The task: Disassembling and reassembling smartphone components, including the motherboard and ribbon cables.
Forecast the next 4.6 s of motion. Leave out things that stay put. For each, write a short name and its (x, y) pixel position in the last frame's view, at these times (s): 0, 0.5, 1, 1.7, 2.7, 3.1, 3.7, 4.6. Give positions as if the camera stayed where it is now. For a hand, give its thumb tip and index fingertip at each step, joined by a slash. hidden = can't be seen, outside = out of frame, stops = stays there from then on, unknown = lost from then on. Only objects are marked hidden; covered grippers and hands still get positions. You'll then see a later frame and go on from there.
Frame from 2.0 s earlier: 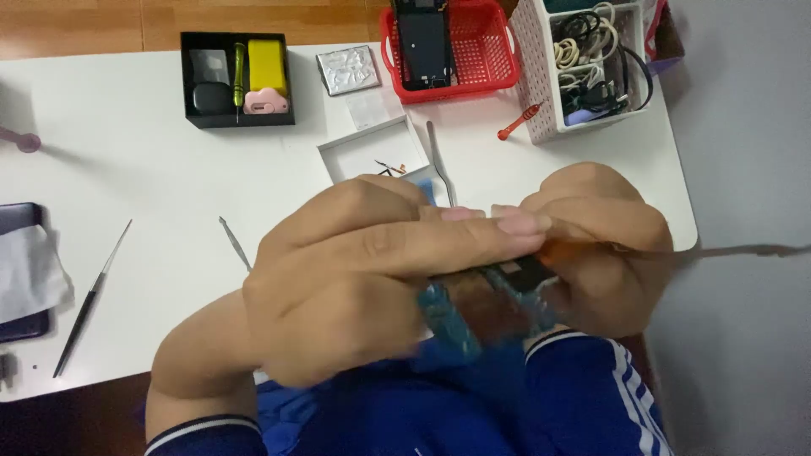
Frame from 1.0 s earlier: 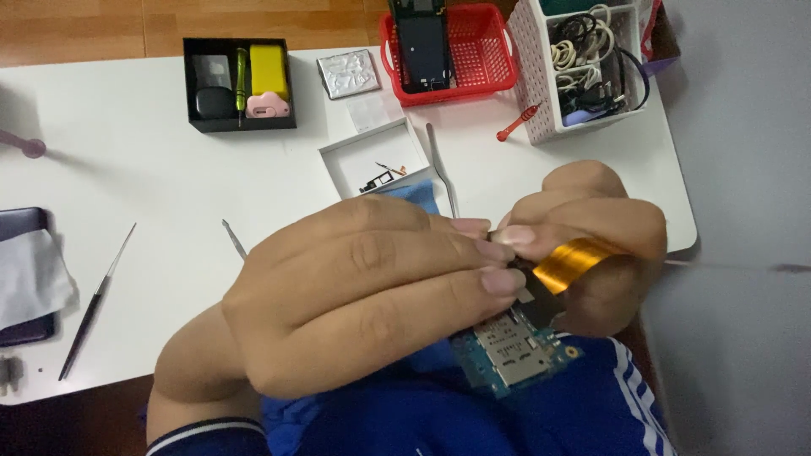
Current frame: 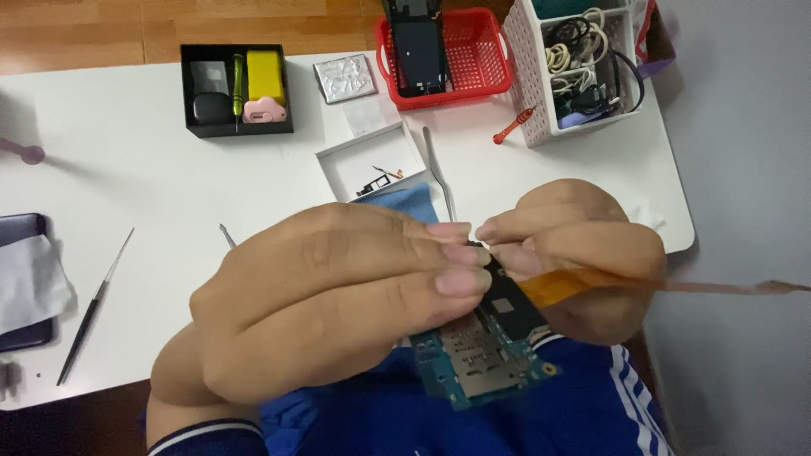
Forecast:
phone motherboard with orange ribbon cables: (476, 322) (483, 327) (481, 327) (490, 313) (438, 187) (467, 263) (472, 282) (461, 280)
small white tissue wad: (479, 244) (480, 238) (480, 237) hidden (445, 194) (465, 204) hidden hidden
left hand: (449, 303)/(470, 276) (417, 350)/(471, 286) (430, 333)/(475, 283) (446, 318)/(488, 276) (427, 189)/(418, 172) (399, 241)/(449, 235) (433, 253)/(465, 249) (416, 264)/(449, 245)
right hand: (517, 274)/(542, 250) (513, 259)/(539, 244) (520, 267)/(536, 254) (496, 250)/(494, 250) (472, 183)/(470, 167) (475, 215)/(484, 197) (495, 288)/(448, 208) (499, 230)/(469, 213)

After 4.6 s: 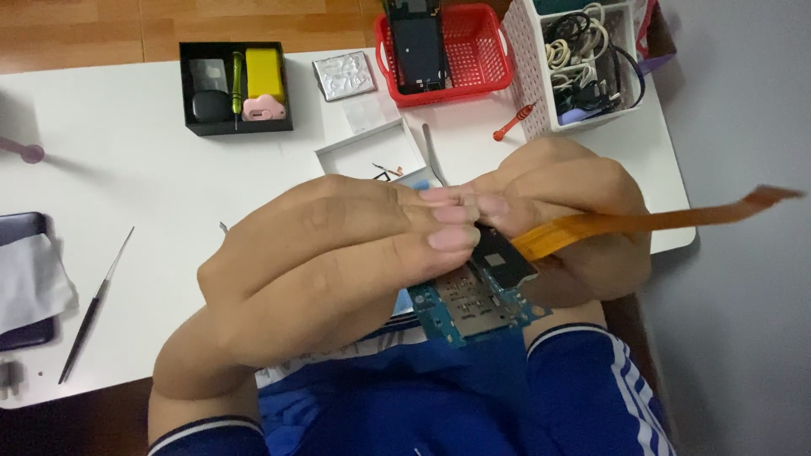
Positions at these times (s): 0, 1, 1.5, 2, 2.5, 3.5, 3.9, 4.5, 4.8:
phone motherboard with orange ribbon cables: (469, 272) (486, 272) (460, 192) (332, 241) (361, 278) (352, 281) (351, 283) (357, 282) (356, 264)
small white tissue wad: hidden hidden (465, 202) (514, 166) hidden hidden hidden hidden hidden
left hand: (424, 256)/(457, 236) (437, 271)/(478, 244) (436, 197)/(436, 178) (352, 261)/(310, 205) (373, 310)/(340, 248) (359, 305)/(339, 261) (358, 310)/(342, 265) (382, 290)/(371, 253) (404, 261)/(397, 240)
right hand: (506, 223)/(475, 205) (502, 234)/(494, 202) (458, 195)/(489, 182) (522, 182)/(524, 147) (454, 245)/(454, 228) (428, 255)/(432, 239) (429, 259)/(432, 240) (437, 255)/(427, 230) (436, 252)/(431, 229)

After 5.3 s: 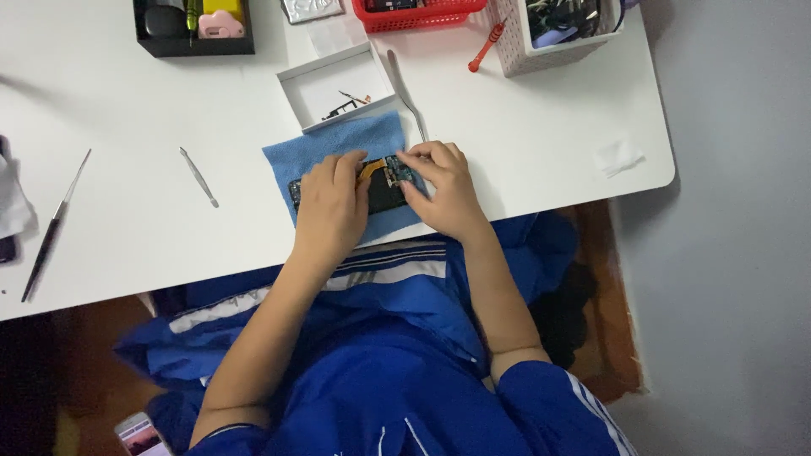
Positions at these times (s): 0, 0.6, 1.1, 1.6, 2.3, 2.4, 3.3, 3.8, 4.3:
left hand: (360, 181)/(363, 154) (373, 193)/(362, 157) (373, 192)/(356, 157) (371, 191)/(357, 161) (372, 191)/(358, 160) (370, 192)/(357, 161) (371, 191)/(359, 162) (371, 192)/(359, 162) (379, 191)/(369, 170)
right hand: (402, 180)/(394, 154) (398, 179)/(393, 155) (393, 181)/(390, 158) (390, 185)/(395, 153) (403, 175)/(397, 163) (404, 174)/(397, 164) (410, 179)/(398, 178) stops

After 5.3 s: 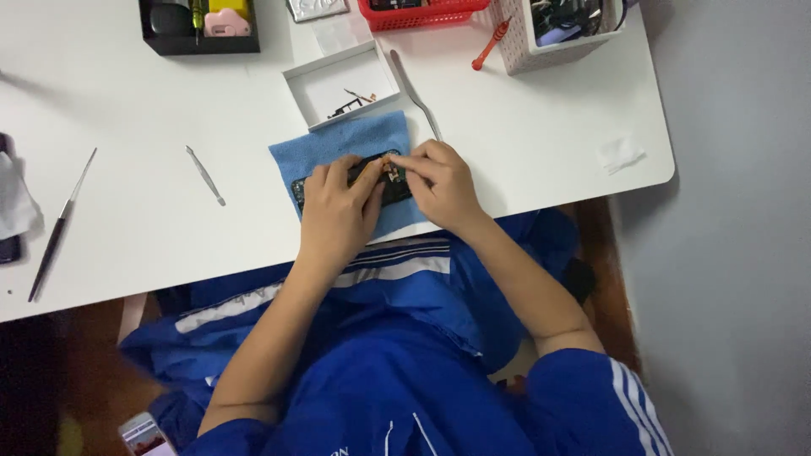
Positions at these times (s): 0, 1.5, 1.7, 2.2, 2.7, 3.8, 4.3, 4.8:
right hand: (410, 164)/(388, 158) (398, 171)/(386, 177) (403, 170)/(386, 173) (403, 164)/(381, 157) (402, 162)/(390, 164) (410, 175)/(396, 175) (402, 178)/(397, 177) (400, 175)/(393, 168)

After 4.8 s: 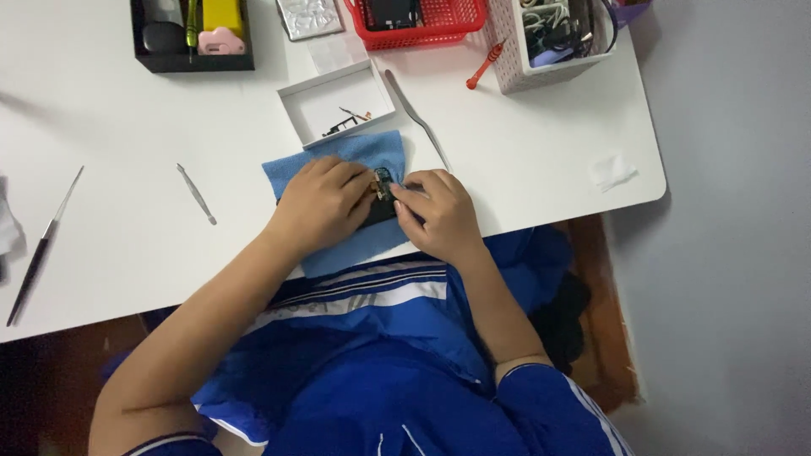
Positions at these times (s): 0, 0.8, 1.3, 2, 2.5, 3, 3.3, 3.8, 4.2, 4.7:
small thin flex cable: (355, 114) (355, 114) (355, 114) (355, 114) (344, 121) (330, 129) (296, 177) (311, 198) (316, 199) (307, 206)
left hand: (370, 194)/(372, 178) (411, 402)/(433, 392) unknown
right hand: (399, 199)/(392, 191) (401, 202)/(385, 193) (390, 198)/(385, 194) (388, 196)/(384, 196) (395, 187)/(386, 178) (372, 184)/(380, 143) (303, 175)/(295, 168) (311, 175)/(309, 177) (312, 178)/(310, 181) (310, 200)/(310, 197)

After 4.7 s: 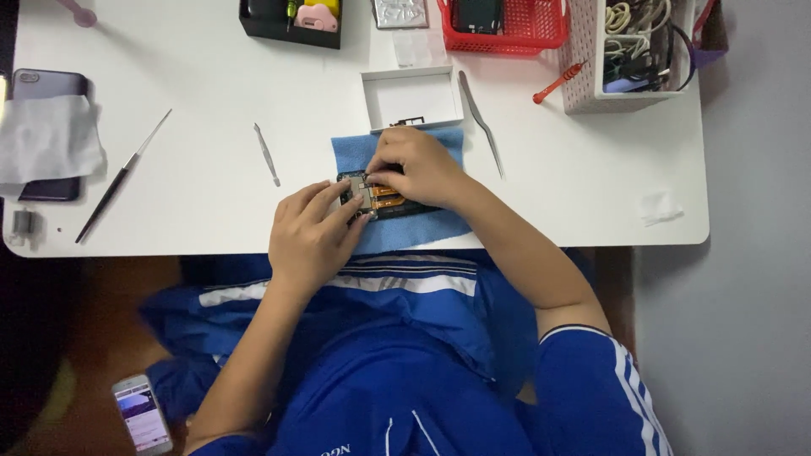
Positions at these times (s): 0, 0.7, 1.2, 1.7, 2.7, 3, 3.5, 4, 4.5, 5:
left hand: (362, 213)/(362, 196) (362, 213)/(363, 196) (362, 213)/(364, 197) (361, 214)/(363, 196) (363, 213)/(364, 198) (363, 214)/(365, 197) (362, 214)/(365, 200) (357, 209)/(357, 197) (363, 185)/(355, 168) (364, 181)/(356, 168)
right hand: (369, 175)/(370, 172) (381, 183)/(371, 186) (387, 186)/(374, 185) (385, 200)/(372, 190) (385, 194)/(370, 186) (381, 192)/(375, 194) (377, 197)/(376, 199) (384, 188)/(370, 187) (392, 181)/(379, 180) (395, 178)/(383, 180)

